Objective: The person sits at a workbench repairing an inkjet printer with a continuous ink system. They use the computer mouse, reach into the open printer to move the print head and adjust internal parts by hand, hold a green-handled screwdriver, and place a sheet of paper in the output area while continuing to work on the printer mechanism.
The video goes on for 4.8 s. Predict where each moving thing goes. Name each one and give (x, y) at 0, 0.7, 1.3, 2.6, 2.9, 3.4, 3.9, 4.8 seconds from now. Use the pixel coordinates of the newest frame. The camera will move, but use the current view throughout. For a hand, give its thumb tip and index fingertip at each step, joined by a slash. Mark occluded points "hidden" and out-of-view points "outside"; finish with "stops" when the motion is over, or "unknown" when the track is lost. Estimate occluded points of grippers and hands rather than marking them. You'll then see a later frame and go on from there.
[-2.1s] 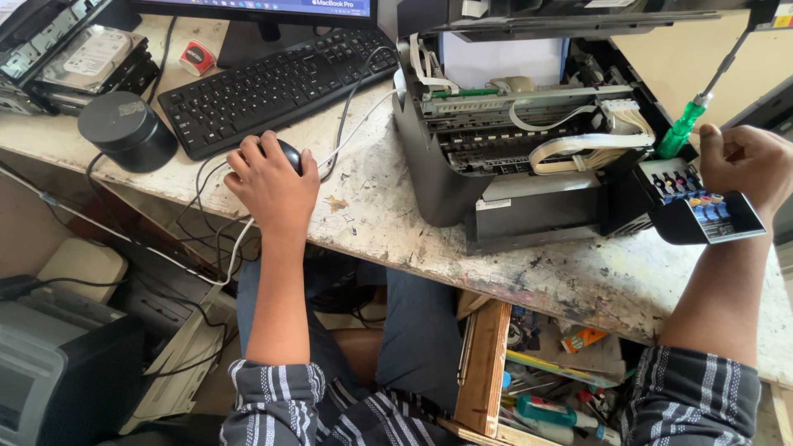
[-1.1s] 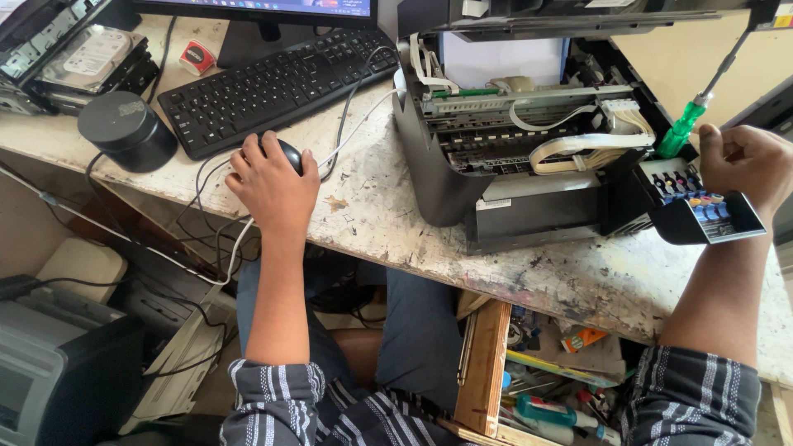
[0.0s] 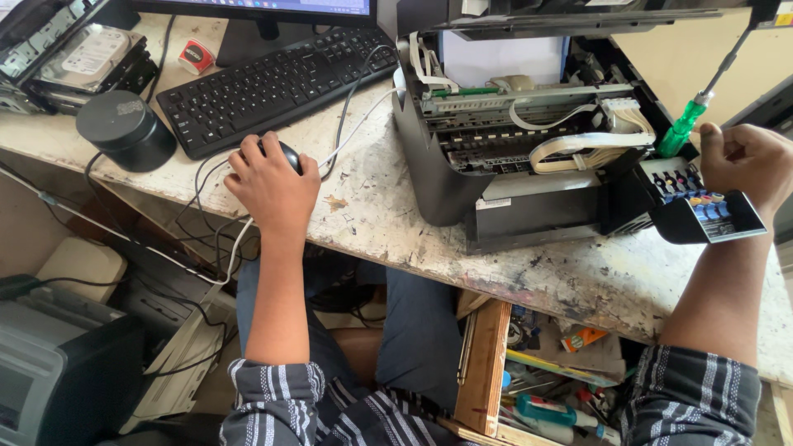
black wired computer mouse: (274, 159) (269, 158) (290, 150) hidden (301, 142) (302, 150) stops
left hand: (300, 159)/(272, 142) (295, 158)/(269, 141) (314, 154)/(292, 132) unknown
right hand: (715, 141)/(719, 153) (709, 137)/(712, 148) (720, 128)/(722, 139) (724, 121)/(725, 132) (724, 124)/(726, 135) (727, 129)/(728, 138) stops

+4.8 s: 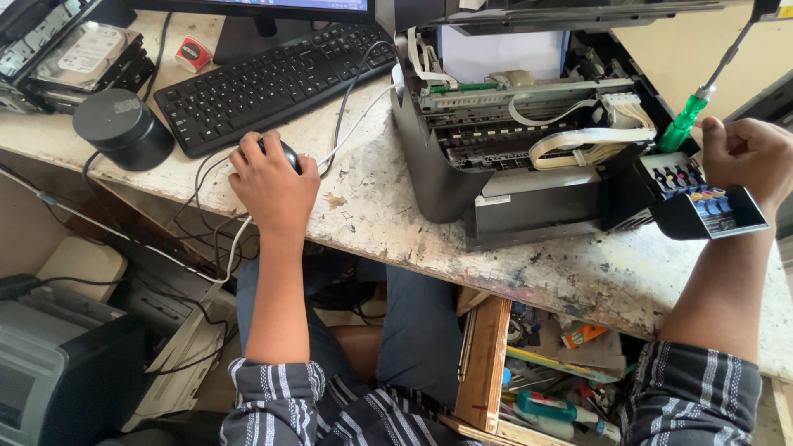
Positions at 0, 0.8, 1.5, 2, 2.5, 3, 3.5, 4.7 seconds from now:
black wired computer mouse: (274, 157) (273, 151) (280, 138) (284, 134) (271, 155) stops
left hand: (298, 159)/(275, 140) (298, 153)/(275, 134) (304, 140)/(282, 121) (317, 130)/(301, 111) (437, 40)/(435, 39) (417, 43)/(405, 44) (416, 47)/(404, 49) (409, 44)/(405, 56)
right hand: (716, 136)/(718, 145) (712, 131)/(712, 142) (710, 118)/(710, 129) (707, 115)/(711, 125) (743, 126)/(746, 141) (735, 127)/(738, 140) stops

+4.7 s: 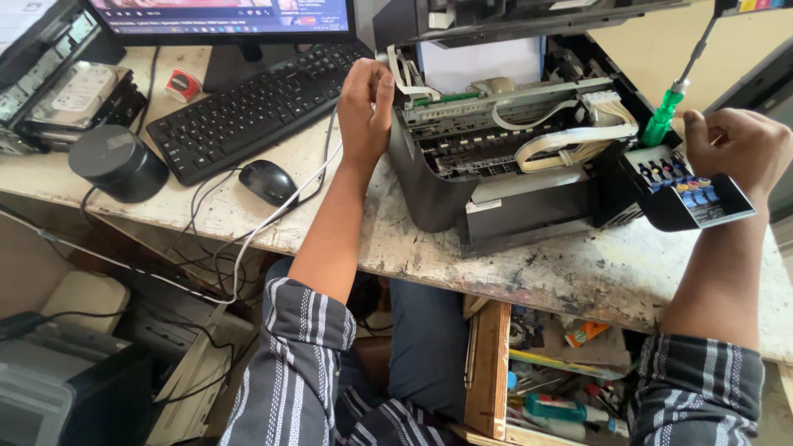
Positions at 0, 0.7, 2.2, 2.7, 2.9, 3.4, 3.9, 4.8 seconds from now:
left hand: (388, 74)/(385, 84) (387, 75)/(386, 72) (386, 91)/(382, 75) (389, 88)/(384, 79) (390, 88)/(384, 81) stops

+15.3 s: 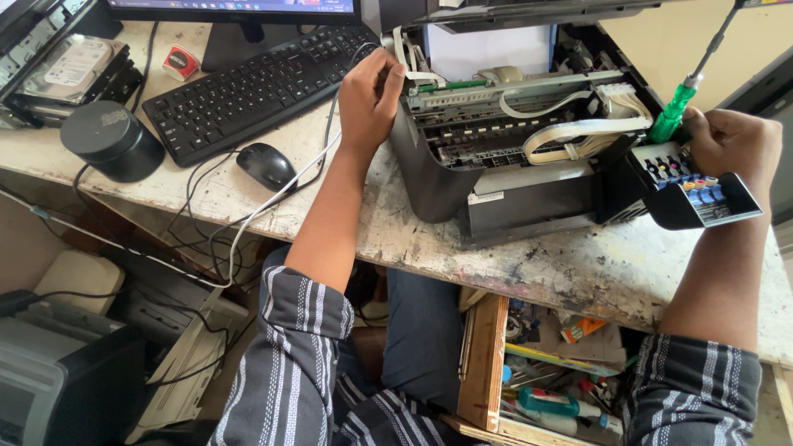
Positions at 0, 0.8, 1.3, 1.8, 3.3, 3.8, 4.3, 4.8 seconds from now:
left hand: (401, 64)/(393, 79) (399, 65)/(393, 80) (400, 64)/(392, 79) (401, 65)/(393, 80) (362, 50)/(366, 64) (217, 83)/(245, 79) (204, 95)/(234, 84) (366, 56)/(365, 65)

